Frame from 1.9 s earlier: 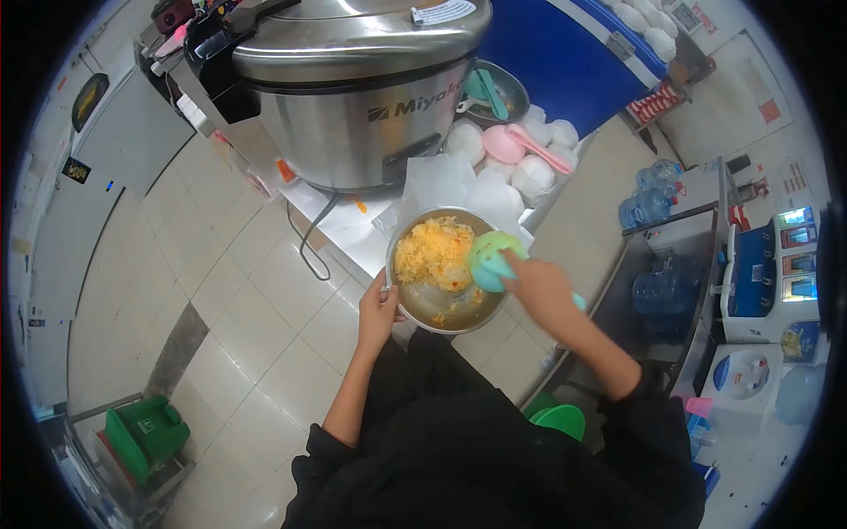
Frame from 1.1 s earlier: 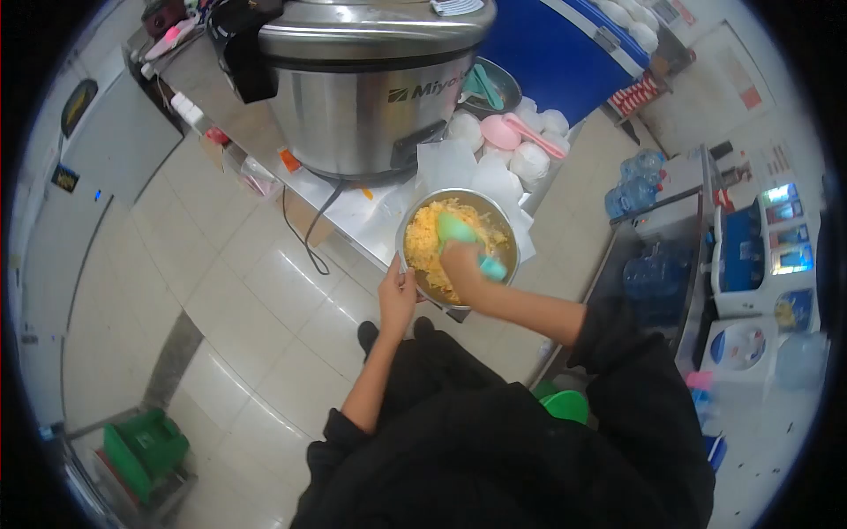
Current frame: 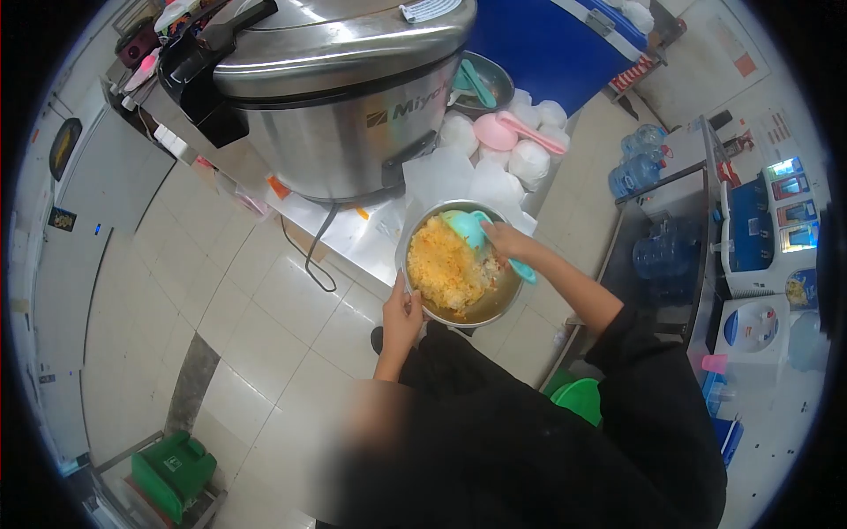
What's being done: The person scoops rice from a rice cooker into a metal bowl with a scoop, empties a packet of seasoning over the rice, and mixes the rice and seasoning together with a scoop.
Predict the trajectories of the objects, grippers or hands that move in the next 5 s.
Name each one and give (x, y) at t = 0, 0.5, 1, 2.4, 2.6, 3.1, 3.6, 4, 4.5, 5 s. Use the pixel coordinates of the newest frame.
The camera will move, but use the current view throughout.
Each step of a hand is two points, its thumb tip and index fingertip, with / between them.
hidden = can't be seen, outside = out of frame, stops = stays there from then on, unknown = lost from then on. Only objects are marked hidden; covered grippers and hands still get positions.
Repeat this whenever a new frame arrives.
green and teal rice scoop: (467, 230) (483, 248) (475, 226) (473, 245) (495, 272) (473, 295) (437, 289) (442, 288) (459, 276) (439, 286)
left hand: (417, 292)/(401, 271) (416, 295)/(400, 274) (418, 301)/(401, 280) (416, 293)/(400, 273) (424, 294)/(412, 282) (431, 299)/(421, 284) (417, 304)/(408, 292) (408, 303)/(399, 294) (403, 297)/(398, 288) (404, 295)/(397, 286)
right hand: (481, 227)/(490, 243) (499, 251)/(506, 261) (483, 235)/(495, 236) (496, 245)/(508, 240) (515, 268)/(525, 272) (486, 292)/(481, 313) (452, 305)/(455, 306) (462, 305)/(460, 307) (479, 277)/(493, 279) (445, 285)/(460, 279)

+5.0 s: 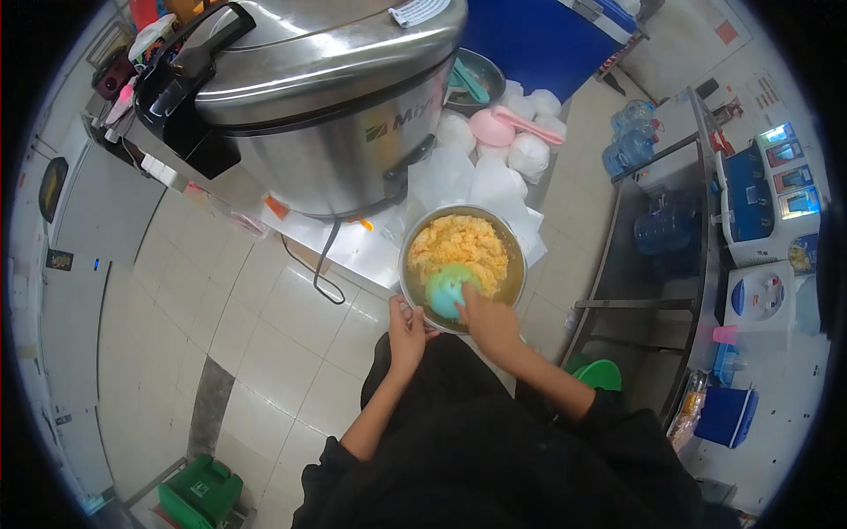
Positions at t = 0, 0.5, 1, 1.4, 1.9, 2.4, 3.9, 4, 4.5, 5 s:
green and teal rice scoop: (453, 291) (447, 287) (455, 271) (429, 264) (429, 264) (429, 264) (465, 265) (479, 239) stops
orange seasoning packet: (275, 206) (275, 206) (275, 206) (275, 206) (278, 208) (251, 229) (376, 288) (378, 296) (466, 300) (466, 305)
left hand: (419, 306)/(412, 297) (417, 303)/(407, 296) (363, 358)/(346, 324) (232, 251)/(231, 238) (259, 198)/(258, 202) (229, 240)/(233, 239) (390, 309)/(377, 289) (390, 312)/(376, 294) (465, 320)/(456, 294) (474, 334)/(464, 325)
right hand: (460, 292)/(475, 285) (462, 288)/(476, 276) (478, 272)/(494, 247) (316, 287)/(312, 270) (307, 296)/(303, 287) (300, 298)/(296, 291) (513, 282)/(515, 271) (526, 265)/(526, 254) (491, 327)/(486, 306) (486, 332)/(482, 328)

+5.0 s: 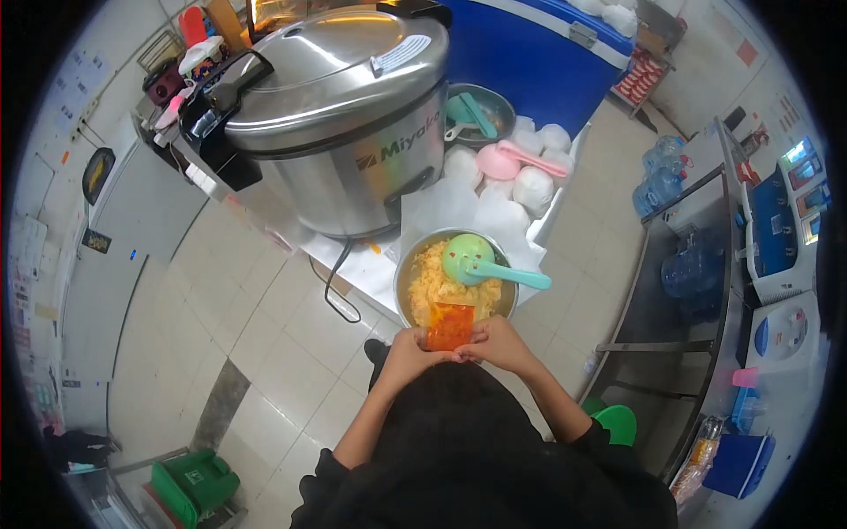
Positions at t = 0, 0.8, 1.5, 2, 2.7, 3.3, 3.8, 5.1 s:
orange seasoning packet: (450, 325) (457, 316) (463, 324) (462, 330) (461, 331) (461, 332) (465, 331) (492, 382)
left hand: (452, 352)/(446, 344) (451, 339)/(451, 338) (452, 335)/(453, 344) (456, 339)/(452, 344) (461, 341)/(457, 341) (454, 321)/(457, 335) (462, 332)/(460, 341) (466, 366)/(471, 349)
right hand: (461, 351)/(458, 347) (469, 336)/(465, 337) (467, 338)/(465, 339) (471, 333)/(464, 341) (469, 337)/(465, 335) (462, 329)/(463, 331) (467, 331)/(468, 337) (497, 347)/(498, 350)

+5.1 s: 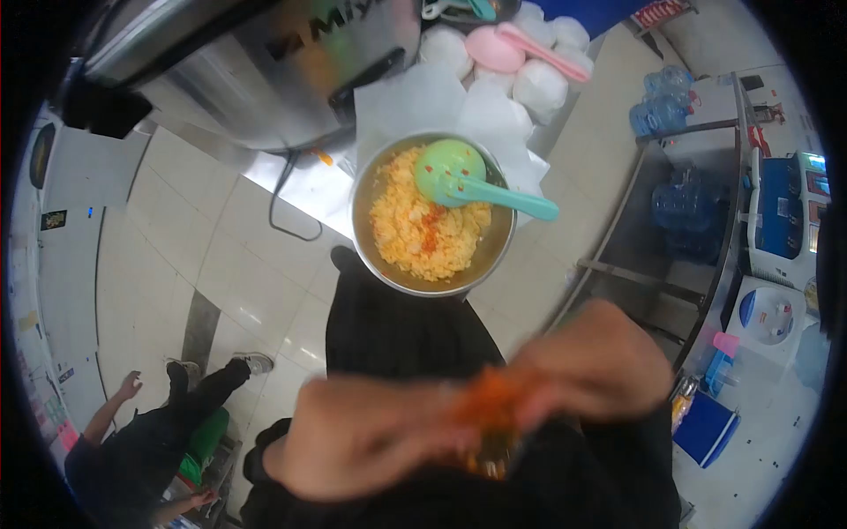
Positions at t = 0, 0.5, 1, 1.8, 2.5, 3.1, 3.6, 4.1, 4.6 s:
orange seasoning packet: (492, 417) (559, 474) (451, 294) (444, 292) (441, 272) (445, 279) (438, 286) (439, 287) (312, 332)
left hand: (457, 423)/(465, 386) (471, 490)/(485, 465) (443, 288)/(446, 293) (442, 304)/(441, 288) (446, 276)/(447, 273) (437, 265)/(431, 285) (427, 280)/(423, 288) (419, 274)/(411, 282) (263, 415)/(261, 395)
right hand: (511, 401)/(508, 389) (577, 395)/(557, 365) (461, 286)/(466, 288) (448, 296)/(450, 293) (449, 270)/(449, 283) (439, 262)/(446, 286) (431, 261)/(424, 287) (443, 270)/(443, 285) (331, 334)/(317, 317)

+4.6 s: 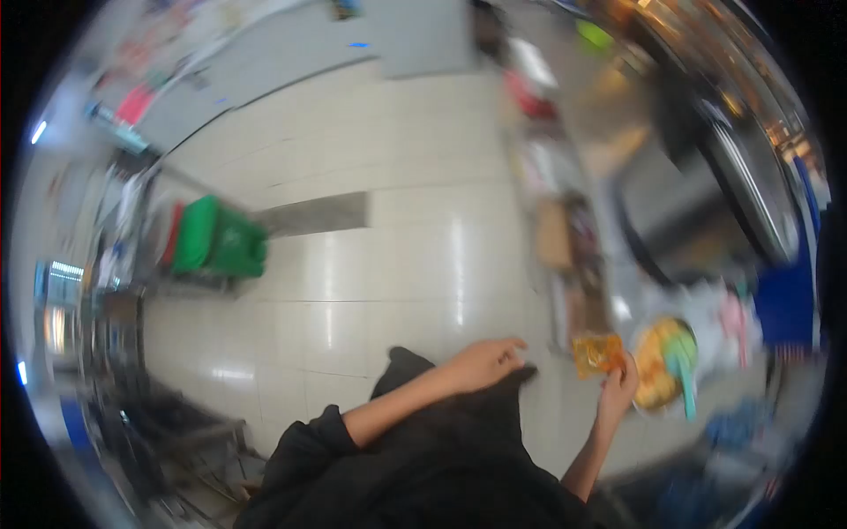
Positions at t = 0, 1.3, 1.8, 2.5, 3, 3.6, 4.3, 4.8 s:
green and teal rice scoop: hidden hidden hidden hidden hidden hidden (687, 360) (665, 360)
orange seasoning packet: (598, 354) (210, 203) (203, 222) hidden hidden hidden hidden hidden
left hand: (519, 363)/(523, 348) (186, 266)/(190, 267) (183, 261)/(187, 262) (177, 248)/(184, 244) (215, 278)/(228, 274) (404, 345)/(416, 352) (644, 340)/(642, 322) (640, 340)/(638, 326)
right hand: (615, 367)/(615, 351) (214, 198)/(215, 197) (206, 213)/(207, 215) (225, 222)/(231, 218) (266, 317)/(273, 317) (445, 478)/(456, 472) (695, 385)/(703, 380) (678, 376)/(684, 372)

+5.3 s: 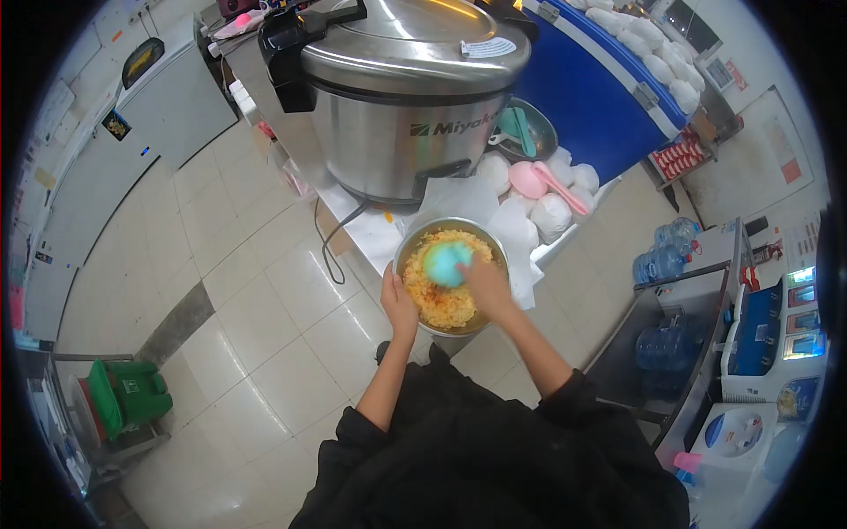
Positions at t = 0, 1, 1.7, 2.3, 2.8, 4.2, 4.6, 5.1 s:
green and teal rice scoop: (449, 263) (454, 294) (470, 250) (448, 271) (455, 267) (448, 289) (478, 291) (506, 254)
left hand: (395, 274)/(393, 261) (390, 266)/(385, 254) (394, 269)/(389, 255) (400, 260)/(399, 246) (401, 258)/(400, 243) (389, 271)/(401, 259) stops
right hand: (466, 274)/(482, 270) (456, 295)/(472, 288) (476, 252)/(473, 264) (461, 283)/(469, 267) (467, 274)/(481, 264) (454, 314)/(451, 315) (488, 311)/(485, 313) (506, 278)/(510, 269)

